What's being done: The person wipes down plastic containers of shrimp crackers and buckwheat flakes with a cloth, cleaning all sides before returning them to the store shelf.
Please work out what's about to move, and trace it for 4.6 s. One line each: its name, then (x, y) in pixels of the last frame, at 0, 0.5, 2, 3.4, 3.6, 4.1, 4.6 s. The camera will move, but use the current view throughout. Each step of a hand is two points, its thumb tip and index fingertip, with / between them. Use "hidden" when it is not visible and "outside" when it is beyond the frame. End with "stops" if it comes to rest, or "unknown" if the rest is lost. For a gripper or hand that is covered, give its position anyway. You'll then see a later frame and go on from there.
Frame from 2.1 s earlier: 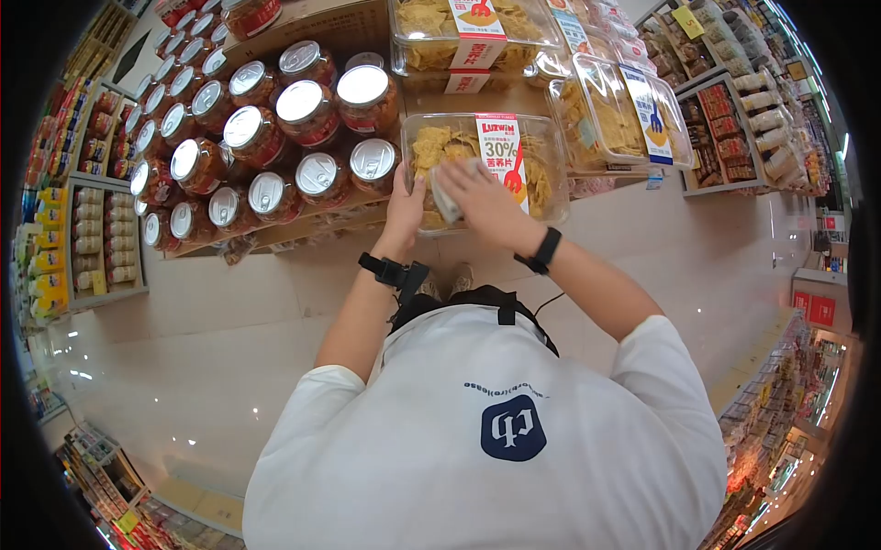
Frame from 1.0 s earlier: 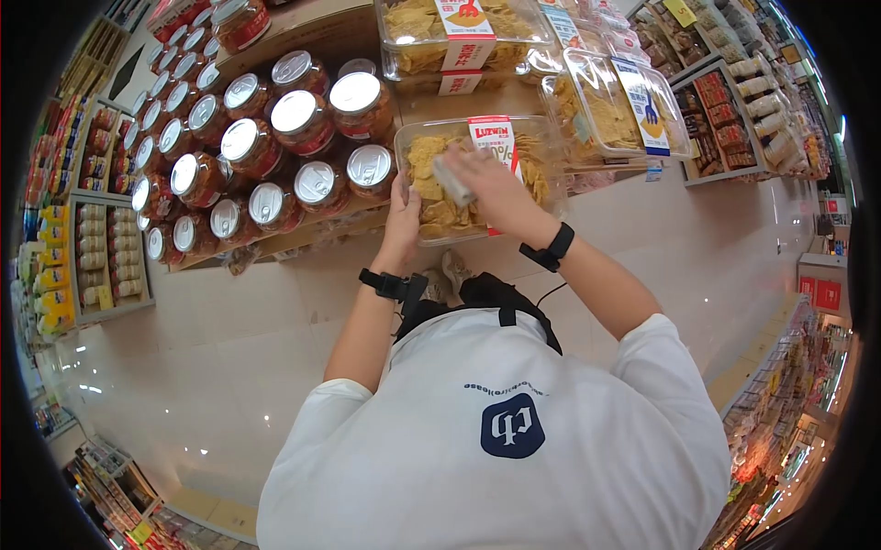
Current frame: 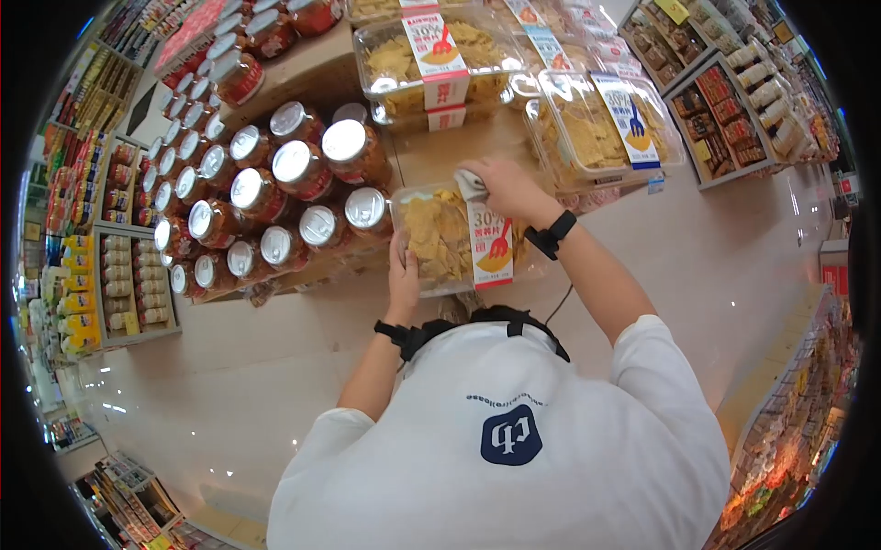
clear box of buckwheat flakes with red label: (468, 236) (469, 230) (448, 172) (457, 209) (464, 203) (448, 196) (438, 171)
grey-white cleaning cloth: (469, 184) (482, 218) (428, 225) (548, 167) (558, 140) (570, 137) (534, 194)
left hand: (413, 242)/(407, 230) (412, 239)/(395, 228) (395, 239)/(386, 245) (356, 237)/(348, 234) (361, 242)/(354, 237) (307, 245)/(306, 225) (407, 229)/(384, 178)
right hand: (482, 197)/(462, 166) (495, 222)/(471, 199) (463, 213)/(396, 187) (565, 164)/(522, 144) (576, 152)/(538, 128) (538, 174)/(540, 104) (509, 195)/(514, 149)

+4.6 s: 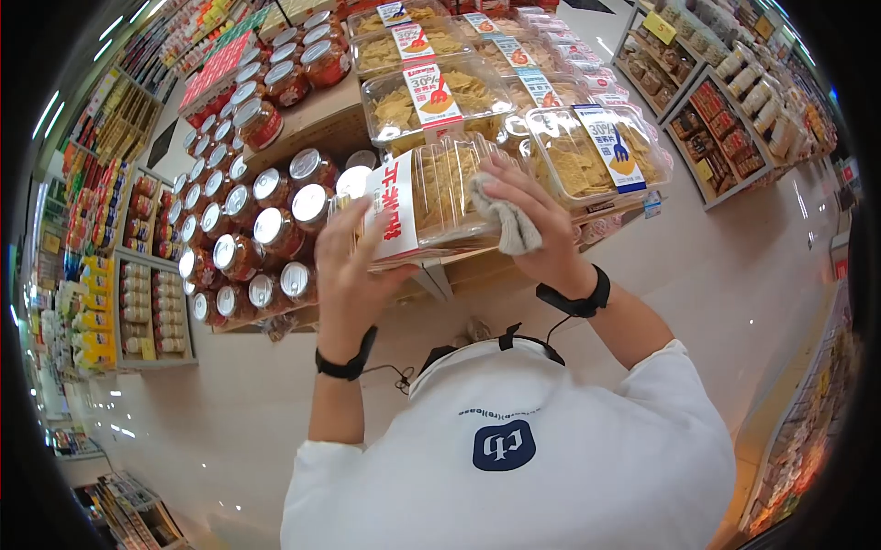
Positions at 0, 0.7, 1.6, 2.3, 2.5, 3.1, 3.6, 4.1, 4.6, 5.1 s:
clear box of buckwheat flakes with red label: (427, 203) (404, 211) (417, 207) (475, 263) (488, 262) (528, 277) (494, 281) (475, 274) (471, 286) (474, 293)
grey-white cleaning cloth: (507, 217) (476, 206) (492, 211) (530, 213) (568, 273) (562, 224) (529, 209) (577, 248) (551, 289) (517, 256)
left hand: (405, 254)/(383, 211) (406, 228)/(408, 209) (395, 257)/(393, 266) (432, 314)/(429, 333) (447, 316)/(436, 334) (503, 343)/(477, 355) (454, 332)/(436, 346) (394, 317)/(379, 309) (465, 311)/(483, 290) (439, 327)/(456, 319)
right hand: (488, 221)/(484, 180) (480, 211)/(460, 165) (501, 213)/(464, 165) (551, 214)/(508, 180) (583, 255)/(540, 243) (577, 229)/(549, 204) (539, 218)/(514, 189) (540, 263)/(552, 231) (528, 311)/(530, 278) (517, 269)/(500, 245)

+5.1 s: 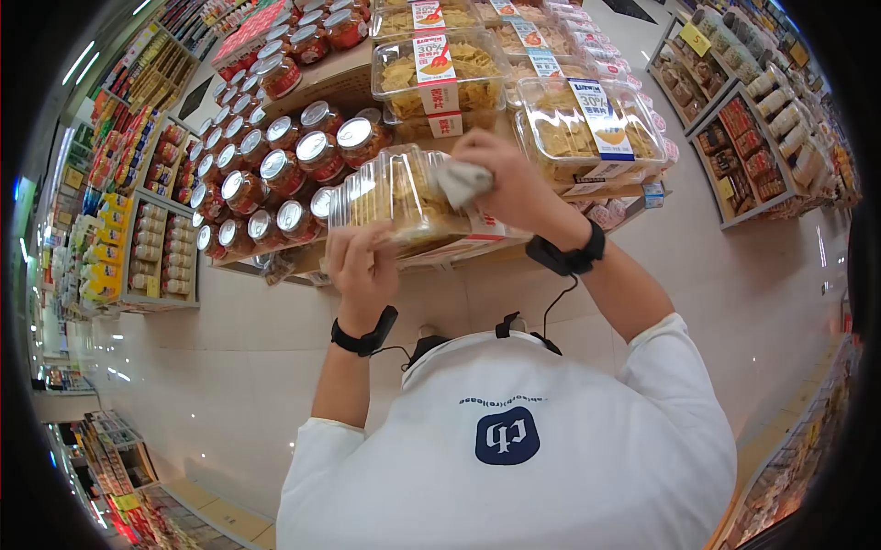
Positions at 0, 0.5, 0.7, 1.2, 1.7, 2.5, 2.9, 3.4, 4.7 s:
clear box of buckwheat flakes with red label: (413, 206) (421, 221) (415, 216) (413, 227) (410, 217) (409, 212) (411, 215) (397, 207) (425, 220)
grey-white cleaning cloth: (463, 181) (475, 192) (500, 198) (465, 239) (500, 218) (488, 241) (481, 239) (481, 239) (501, 206)
left hand: (379, 236)/(389, 224) (377, 235)/(367, 230) (366, 243)/(351, 237) (372, 251)/(359, 249) (333, 253)/(321, 249) (408, 250)/(405, 221) (402, 255)/(377, 201) (376, 250)/(364, 218) (390, 255)/(382, 226)
right hand: (463, 195)/(444, 167) (477, 211)/(456, 181) (500, 210)/(485, 177) (490, 250)/(436, 221) (504, 225)/(486, 192) (494, 239)/(477, 214) (490, 235)/(471, 210) (493, 245)/(458, 215) (514, 195)/(483, 181)

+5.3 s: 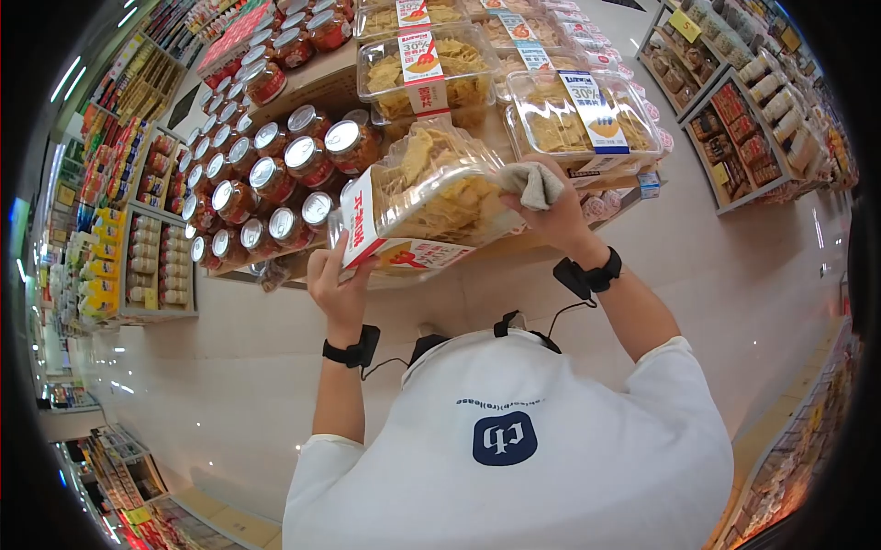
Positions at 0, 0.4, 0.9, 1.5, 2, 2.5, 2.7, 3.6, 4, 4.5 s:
clear box of buckwheat flakes with red label: (420, 203) (433, 200) (415, 229) (423, 237) (432, 231) (421, 225) (429, 225) (385, 183) (403, 188) (391, 221)
grey-white cleaning cloth: (531, 184) (487, 205) (459, 232) (453, 185) (467, 200) (497, 215) (480, 189) (509, 211) (517, 186) (522, 194)
left hand: (377, 257)/(346, 233) (406, 244)/(374, 213) (430, 264)/(412, 253) (429, 274)/(420, 265) (430, 270)/(411, 264) (410, 264)/(384, 257) (422, 271)/(399, 263) (282, 220)/(286, 219) (299, 227)/(302, 227) (324, 224)/(329, 230)
right hand: (503, 199)/(512, 166) (489, 205)/(475, 174) (464, 235)/(435, 213) (466, 198)/(440, 172) (476, 206)/(451, 185) (503, 226)/(476, 209) (490, 192)/(468, 177) (496, 202)/(500, 194) (493, 194)/(505, 176) (498, 201)/(504, 174)

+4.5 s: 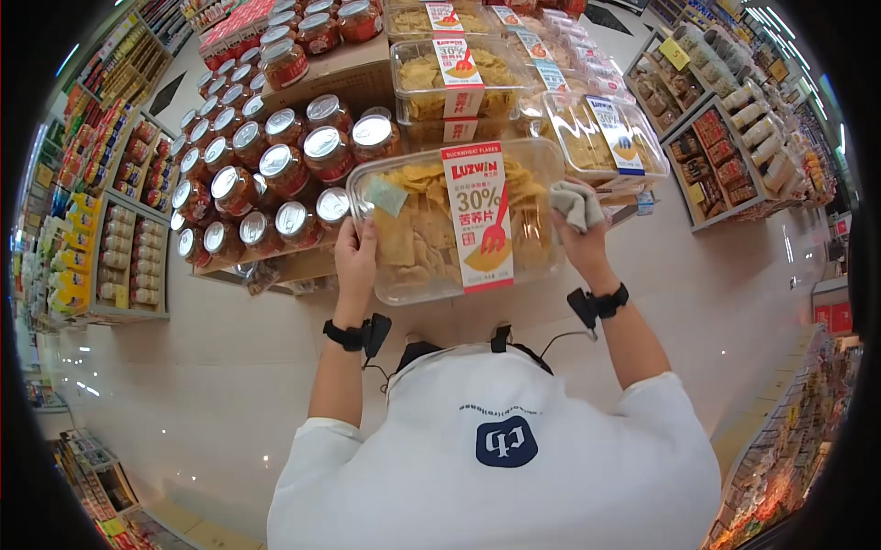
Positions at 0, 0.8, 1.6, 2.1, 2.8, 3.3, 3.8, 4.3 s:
clear box of buckwheat flakes with red label: (460, 220) (475, 209) (483, 177) (484, 164) (490, 155) (527, 153) stops
grey-white cleaning cloth: (577, 205) (535, 216) (520, 226) (516, 210) (526, 206) (687, 161) (671, 134) (572, 142)
clear box of buckwheat flakes with blue label: (606, 137) (606, 137) (606, 137) (606, 137) (606, 137) (606, 137) (593, 112) (484, 134)
left hand: (369, 219)/(371, 226) (411, 216)/(400, 203) (412, 182)/(400, 171) (443, 223)/(447, 181) (449, 213)/(448, 168) (561, 148)/(544, 139) (542, 113)/(533, 117) (411, 144)/(408, 144)
right hand: (553, 210)/(562, 186) (537, 228)/(536, 200) (530, 230)/(519, 211) (528, 216)/(517, 193) (533, 206)/(528, 190) (679, 157)/(685, 152) (658, 136)/(661, 129) (559, 154)/(560, 139)

